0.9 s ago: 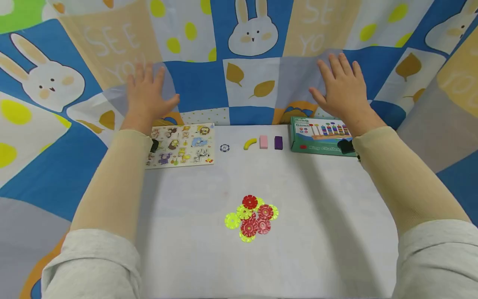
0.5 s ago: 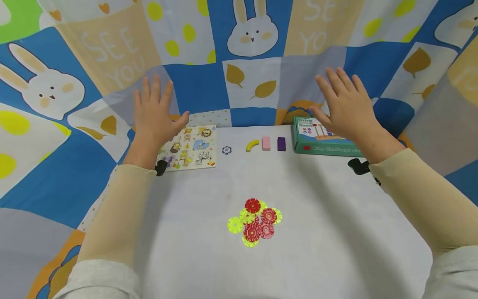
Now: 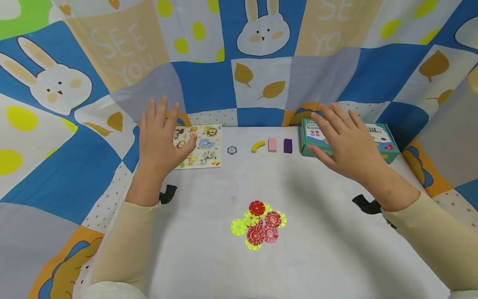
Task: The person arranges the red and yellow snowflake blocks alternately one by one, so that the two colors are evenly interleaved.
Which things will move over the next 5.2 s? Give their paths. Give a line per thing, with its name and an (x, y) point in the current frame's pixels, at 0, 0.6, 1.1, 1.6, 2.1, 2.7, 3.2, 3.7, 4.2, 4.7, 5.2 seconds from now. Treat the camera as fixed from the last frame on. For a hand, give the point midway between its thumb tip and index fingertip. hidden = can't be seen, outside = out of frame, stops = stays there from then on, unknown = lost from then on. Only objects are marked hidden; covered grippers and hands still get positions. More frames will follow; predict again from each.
yellow snowflake block: (239, 227) (239, 227) (239, 227) (239, 227) (238, 227) (237, 226) (235, 226) (231, 238) (232, 237) (232, 219) (199, 175)
left hand: (186, 120) (207, 165) (237, 203) (243, 226) (243, 229) (240, 227) (241, 227) (233, 239) (235, 239) (237, 219) (198, 174)
right hand: (314, 133) (286, 174) (258, 197) (255, 207) (256, 210) (257, 211) (261, 208) stops

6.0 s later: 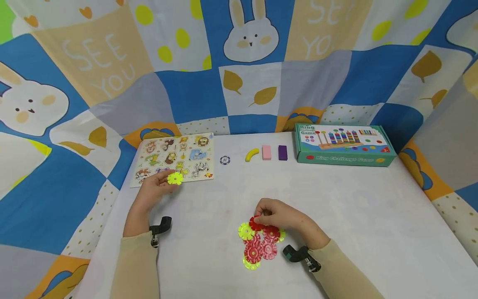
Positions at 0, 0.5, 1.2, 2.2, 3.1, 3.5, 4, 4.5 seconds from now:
yellow snowflake block: (176, 179) (180, 189) stops
red snowflake block: (257, 223) (257, 222) (258, 206) (246, 170) (193, 166) (193, 188) stops
left hand: (176, 178) (181, 190) (181, 190) (180, 193) (181, 192) (181, 192) (181, 191) (189, 188)
right hand: (257, 221) (257, 220) (255, 205) (245, 171) (192, 166) (192, 189) (198, 191) (200, 190)

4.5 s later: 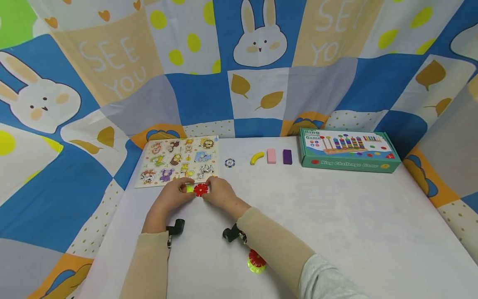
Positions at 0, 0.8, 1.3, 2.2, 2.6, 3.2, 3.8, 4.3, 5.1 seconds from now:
yellow snowflake block: (251, 234) (251, 234) (251, 234) (252, 233) (253, 237) (248, 214) (226, 180) (214, 170) (216, 184)
right hand: (205, 192) (214, 191) (233, 200) (251, 236) (253, 234) (248, 206) (226, 172) (215, 165) (217, 183)

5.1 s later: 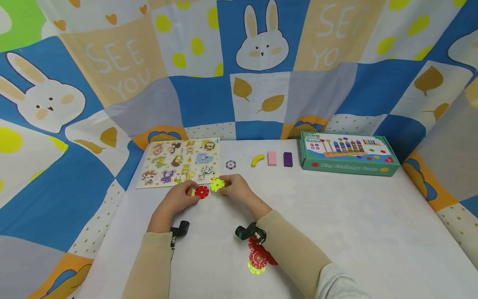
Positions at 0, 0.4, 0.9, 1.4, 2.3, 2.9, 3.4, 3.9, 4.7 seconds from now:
left hand: (199, 194) (200, 194) (199, 194) (207, 190) (216, 191) stops
right hand: (219, 185) (217, 188) (220, 192) (219, 192) (221, 192) (239, 192) (259, 208) (279, 235) (280, 238)

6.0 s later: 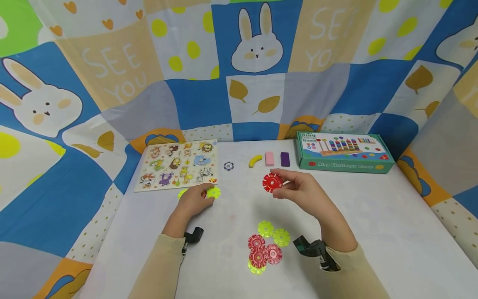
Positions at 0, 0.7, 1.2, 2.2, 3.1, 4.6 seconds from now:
red snowflake block: (272, 183) (244, 163) (236, 167) (228, 191) stops
left hand: (215, 193) (215, 193) (215, 193) (214, 193) (229, 191) (229, 192)
right hand: (273, 182) (245, 162) (238, 167) (233, 190) (233, 192) (278, 238)

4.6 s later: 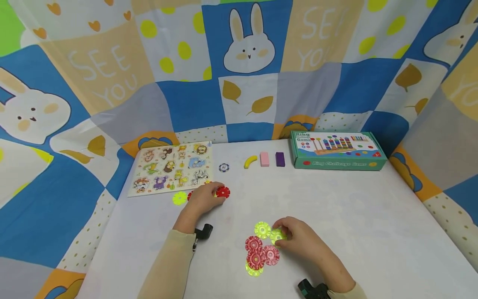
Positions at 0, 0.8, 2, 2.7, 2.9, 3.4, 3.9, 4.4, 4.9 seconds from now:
yellow snowflake block: (278, 238) (280, 240) (274, 178) (245, 165) (243, 170) (238, 188) stops
right hand: (275, 238) (280, 242) (271, 177) (242, 165) (242, 170) (238, 187) (240, 190) stops

